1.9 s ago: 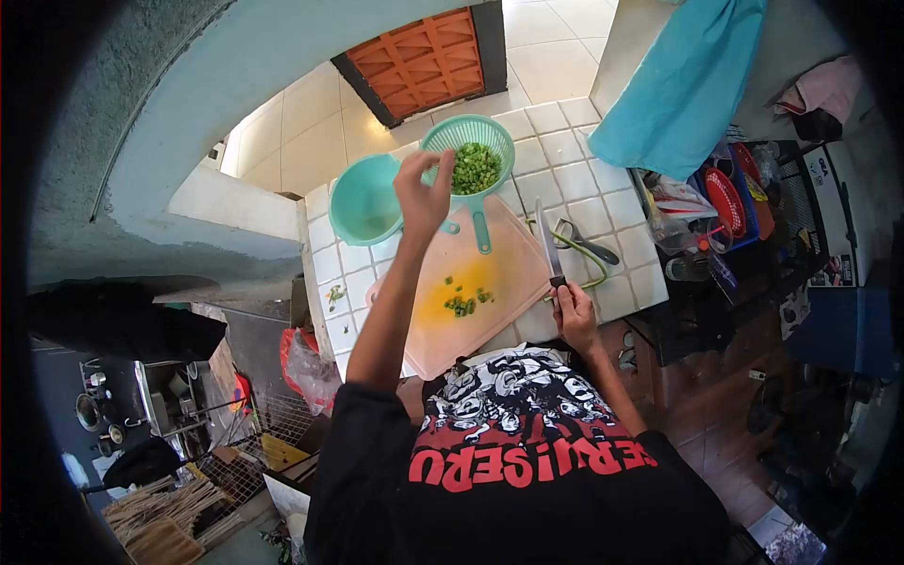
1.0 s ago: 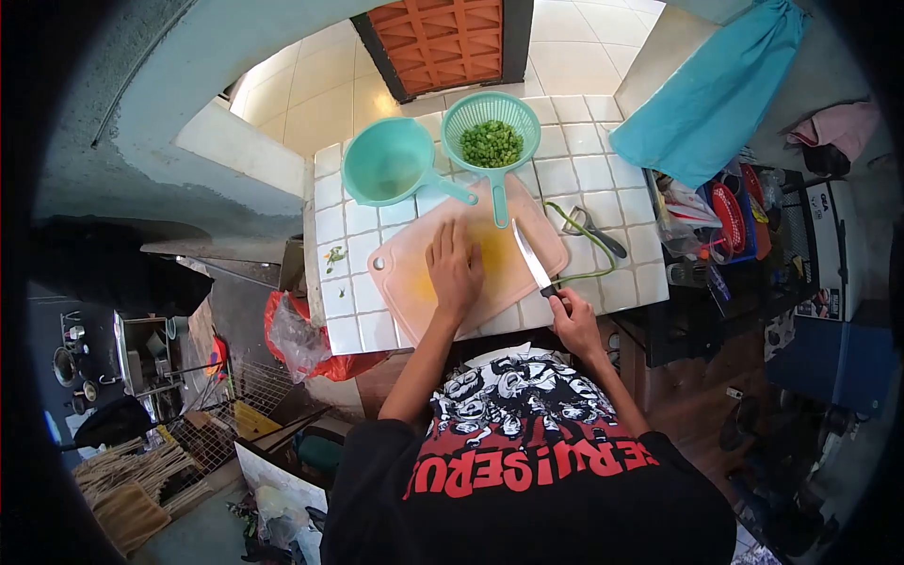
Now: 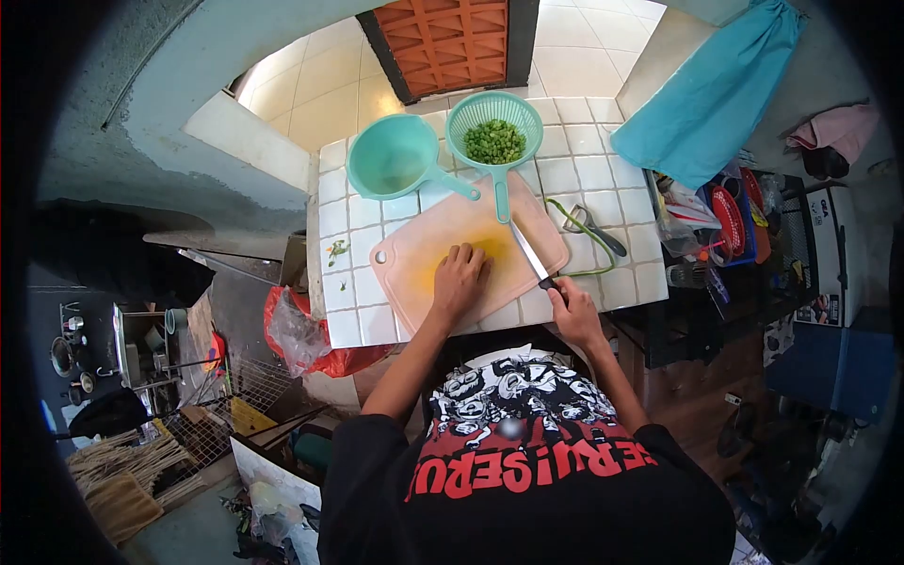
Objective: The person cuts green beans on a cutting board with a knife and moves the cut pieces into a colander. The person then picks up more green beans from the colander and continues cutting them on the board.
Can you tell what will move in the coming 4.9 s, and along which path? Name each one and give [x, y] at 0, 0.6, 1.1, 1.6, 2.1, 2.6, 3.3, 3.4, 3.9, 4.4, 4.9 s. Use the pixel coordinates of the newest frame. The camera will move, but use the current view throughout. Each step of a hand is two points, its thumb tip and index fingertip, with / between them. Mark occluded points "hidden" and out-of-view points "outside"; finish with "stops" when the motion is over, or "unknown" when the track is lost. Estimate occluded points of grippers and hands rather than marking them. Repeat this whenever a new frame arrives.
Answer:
black-handled kitchen knife: [538, 268] [534, 269] [535, 265] [539, 261] [540, 263] [527, 286] [507, 293] [507, 292] [530, 162] [576, 166] [530, 222]
handful of chopped green beans: hidden hidden hidden [464, 281] [464, 281] [462, 285] [476, 269] [474, 266] [494, 132] hidden hidden
left hand: [488, 261]/[479, 260] [493, 272]/[487, 272] [481, 245]/[473, 262] [504, 95]/[490, 117] [498, 107]/[489, 111] [467, 291]/[457, 266] [479, 277]/[475, 260] [477, 272]/[473, 256] [493, 134]/[489, 119] [446, 202]/[442, 199] [470, 263]/[464, 261]
right hand: [550, 291]/[553, 288] [550, 291]/[552, 289] [551, 288]/[553, 287] [554, 285]/[555, 285] [553, 286]/[554, 288] [542, 309]/[547, 307] [528, 310]/[531, 312] [529, 308]/[531, 309] [551, 187]/[557, 183] [588, 199]/[590, 200] [546, 240]/[550, 236]

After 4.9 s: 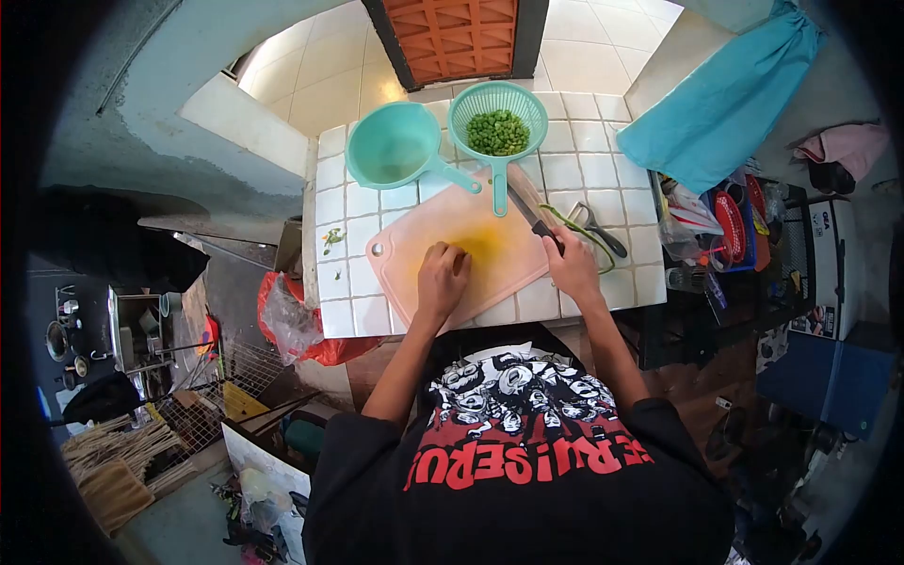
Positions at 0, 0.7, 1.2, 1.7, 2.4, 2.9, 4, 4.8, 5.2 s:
black-handled kitchen knife: [531, 218] [544, 251] [554, 267] [594, 265] [635, 257] [635, 277] [464, 289] [461, 299] [456, 293]
long green bean: [599, 243] [599, 243] [599, 243] [599, 243] [593, 250] [306, 290] [362, 266] [364, 250] [362, 253]
left hand: [468, 257]/[462, 254] [480, 214]/[478, 207] [485, 232]/[486, 216] [545, 172]/[545, 166] [551, 220]/[541, 204] [454, 257]/[449, 240] [453, 249]/[449, 248] stops
right hand: [546, 237]/[551, 233] [564, 272]/[568, 268] [574, 294]/[575, 289] [593, 299]/[593, 297] [614, 283]/[614, 288] [607, 302]/[604, 309] [463, 311]/[468, 316] [456, 320]/[462, 324] [452, 314]/[457, 321]

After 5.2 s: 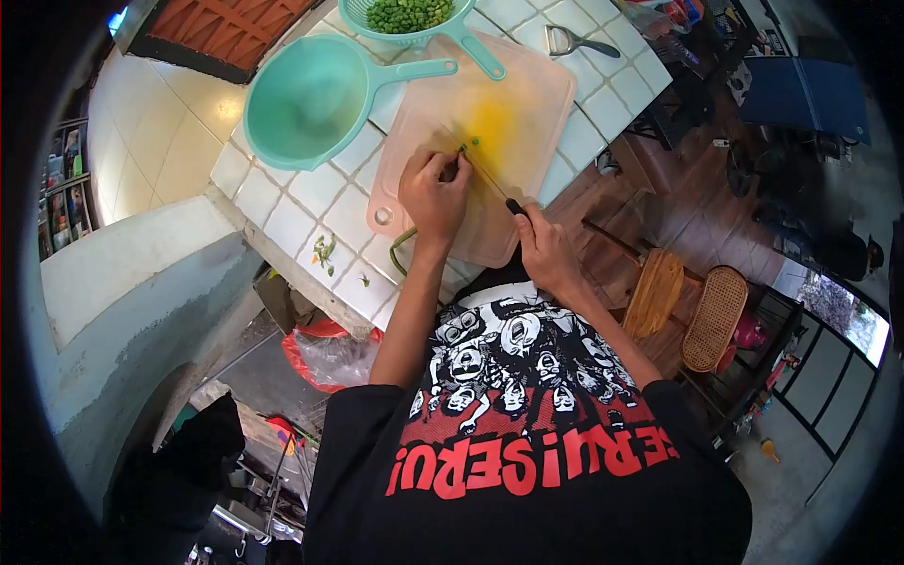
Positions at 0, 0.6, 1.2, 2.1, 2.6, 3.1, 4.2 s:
left hand: [461, 155]/[453, 155] [461, 159]/[454, 157] [460, 161]/[455, 158] [455, 167]/[449, 167] [454, 174]/[449, 169] [451, 171]/[444, 169] [442, 177]/[436, 175]
right hand: [519, 216]/[522, 218] [524, 215]/[522, 209] [511, 213]/[516, 213] [513, 226]/[518, 220] stops

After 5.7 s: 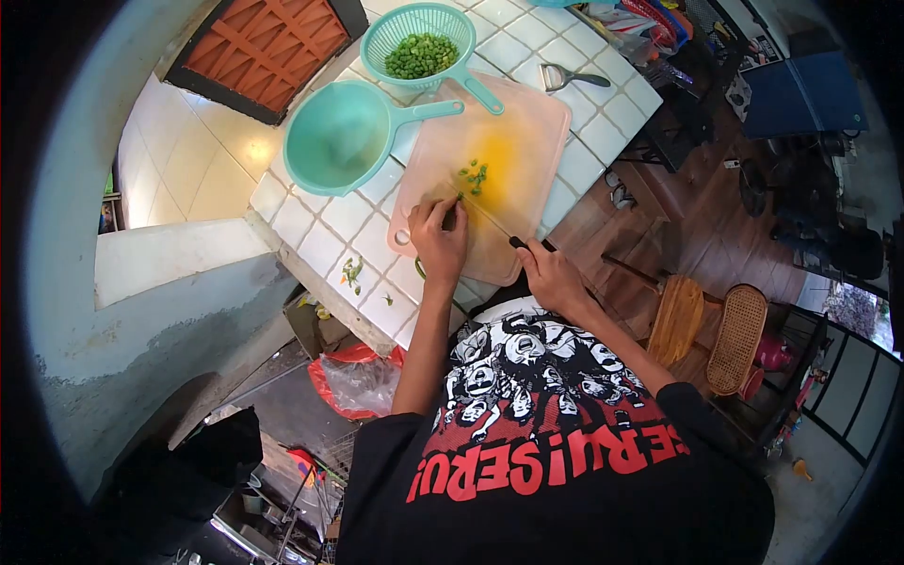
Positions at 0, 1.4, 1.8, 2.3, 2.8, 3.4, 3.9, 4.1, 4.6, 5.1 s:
long green bean: [420, 260] [454, 208] stops

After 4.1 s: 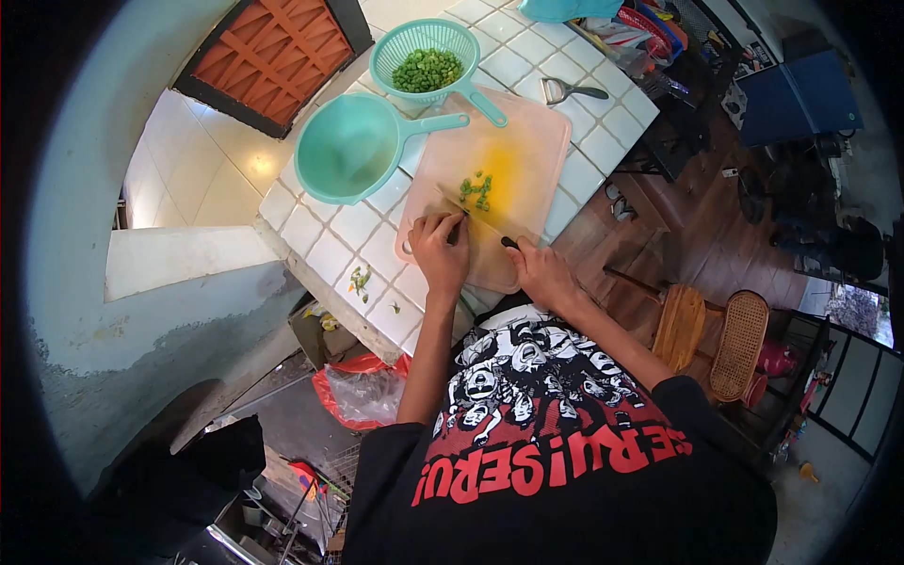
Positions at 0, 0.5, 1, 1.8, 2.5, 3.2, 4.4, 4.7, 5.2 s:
black-handled kitchen knife: [494, 230] [509, 240] [500, 233] [499, 235] [499, 241] [503, 237] [500, 242] [498, 231] [507, 245]
long green bean: [463, 216] [460, 214] [460, 214] [460, 217] [459, 215] [459, 217] [466, 262] stops
right hand: [510, 249]/[521, 252] [526, 260]/[533, 258] [518, 250]/[524, 260] [517, 254]/[525, 264] [516, 258]/[526, 267] [521, 256]/[529, 265] [516, 260]/[527, 264] [515, 251]/[523, 255] [523, 262]/[532, 266]

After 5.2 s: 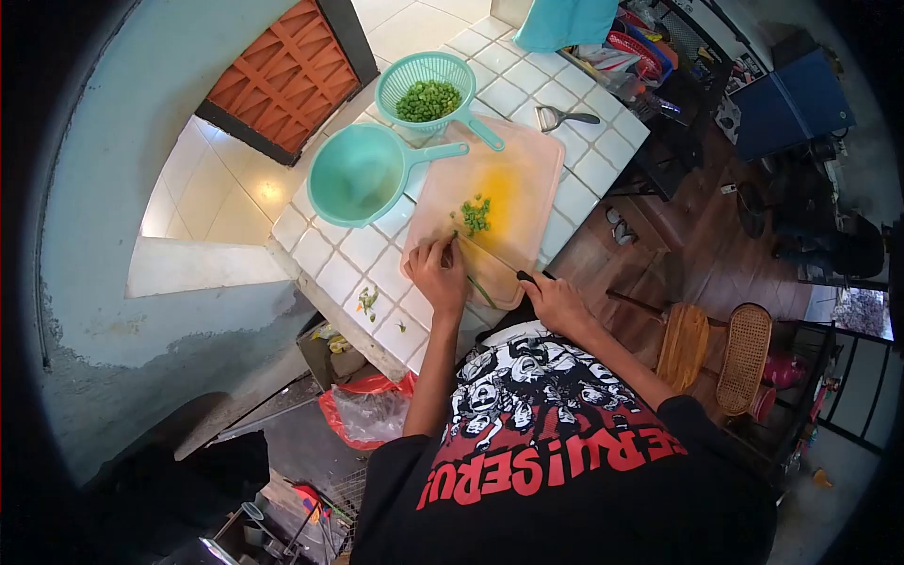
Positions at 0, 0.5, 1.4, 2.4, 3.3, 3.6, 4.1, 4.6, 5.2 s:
black-handled kitchen knife: [507, 266] [489, 255] [495, 263] [506, 266] [494, 257] [500, 266] [493, 257] [497, 255] [503, 263]
long green bean: [470, 280] [471, 281] [459, 243] stops
right hand: [522, 281]/[531, 285] [504, 272]/[515, 277] [511, 282]/[521, 285] [523, 284]/[531, 290] [511, 275]/[520, 278] [516, 281]/[526, 283] [507, 274]/[518, 276] [514, 272]/[523, 280] [521, 280]/[529, 285]

